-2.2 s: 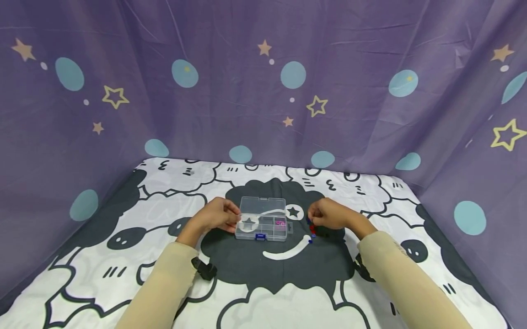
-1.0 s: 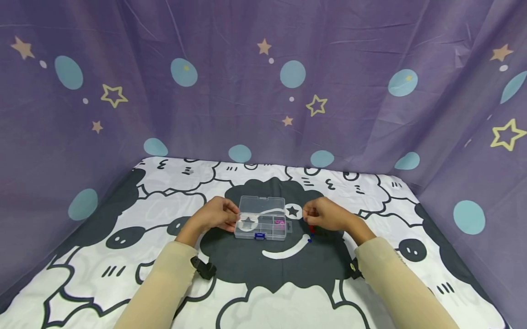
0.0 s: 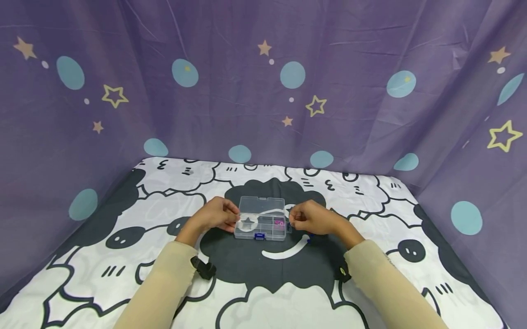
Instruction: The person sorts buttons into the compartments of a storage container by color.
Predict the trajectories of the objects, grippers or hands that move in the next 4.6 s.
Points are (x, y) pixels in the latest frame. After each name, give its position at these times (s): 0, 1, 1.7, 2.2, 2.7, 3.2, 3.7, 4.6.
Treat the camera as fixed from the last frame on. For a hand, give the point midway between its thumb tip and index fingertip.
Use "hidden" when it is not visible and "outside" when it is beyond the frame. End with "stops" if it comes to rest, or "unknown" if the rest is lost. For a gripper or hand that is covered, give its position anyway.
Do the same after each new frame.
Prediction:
blue button: (291, 227) (282, 232) stops
blue button: (311, 237) (311, 237) (311, 237) (312, 236) (311, 236) (311, 236) (312, 234) (302, 223)
right hand: (287, 225) (290, 225) (305, 231) (308, 237) (308, 236) (308, 237) (311, 234) (299, 224)

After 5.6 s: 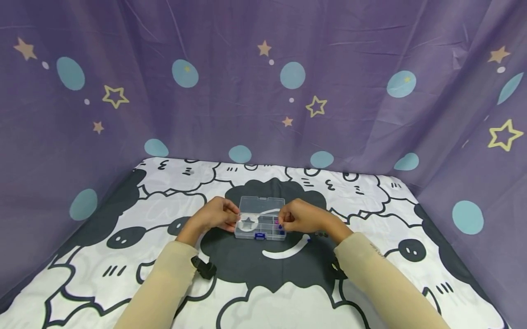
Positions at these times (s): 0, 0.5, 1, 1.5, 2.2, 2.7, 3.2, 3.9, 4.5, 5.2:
blue button: (310, 240) (310, 240) (310, 240) (310, 240) (309, 240) (310, 239) (311, 236) (300, 229) (287, 229) (281, 231)
right hand: (277, 226) (284, 225) (300, 231) (307, 240) (303, 241) (306, 241) (307, 236) (296, 229) (283, 230) (279, 232)

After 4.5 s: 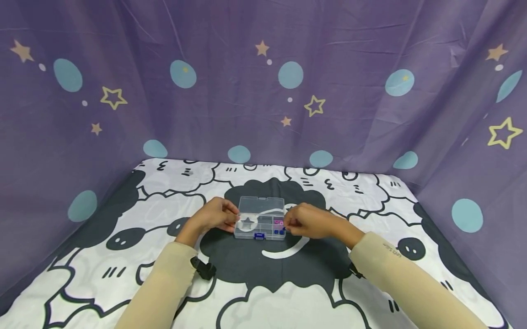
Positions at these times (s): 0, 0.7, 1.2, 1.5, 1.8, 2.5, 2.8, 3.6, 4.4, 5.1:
right hand: (283, 230) (278, 232) (277, 232) (277, 230) (282, 225) (297, 215) (302, 214) (315, 215) (320, 227) (323, 235)

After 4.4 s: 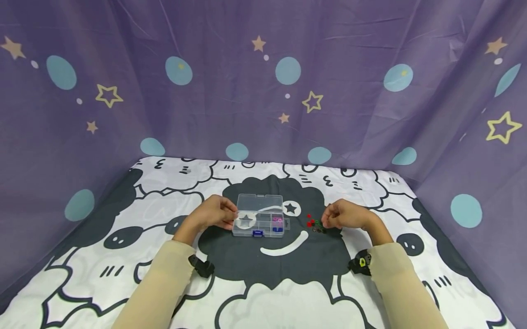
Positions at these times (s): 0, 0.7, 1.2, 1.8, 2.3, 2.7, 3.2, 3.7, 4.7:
dark brown button: (324, 230) (324, 231) (324, 230) (325, 229) (323, 224) (316, 215) (308, 209) (293, 207) (273, 211)
right hand: (319, 224) (321, 232) (322, 233) (322, 230) (319, 224) (313, 214) (303, 209) (289, 208) (269, 210)

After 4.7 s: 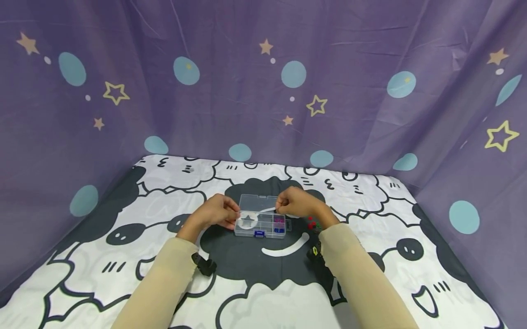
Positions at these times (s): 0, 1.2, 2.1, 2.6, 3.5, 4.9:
dark brown button: (276, 211) (254, 217) stops
right hand: (271, 211) (288, 213) (317, 222) (319, 229) (316, 233) (315, 226)

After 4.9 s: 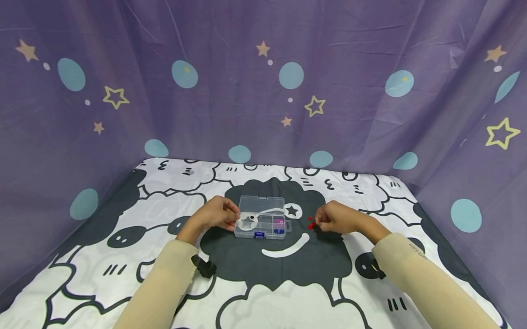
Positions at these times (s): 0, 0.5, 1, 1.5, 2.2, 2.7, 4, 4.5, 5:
dark brown button: (317, 227) (315, 221) (309, 217) (293, 215) (275, 216) (267, 217) hidden hidden hidden
right hand: (315, 226) (312, 221) (307, 216) (291, 216) (274, 218) (266, 219) (283, 218) (296, 223) (307, 225)

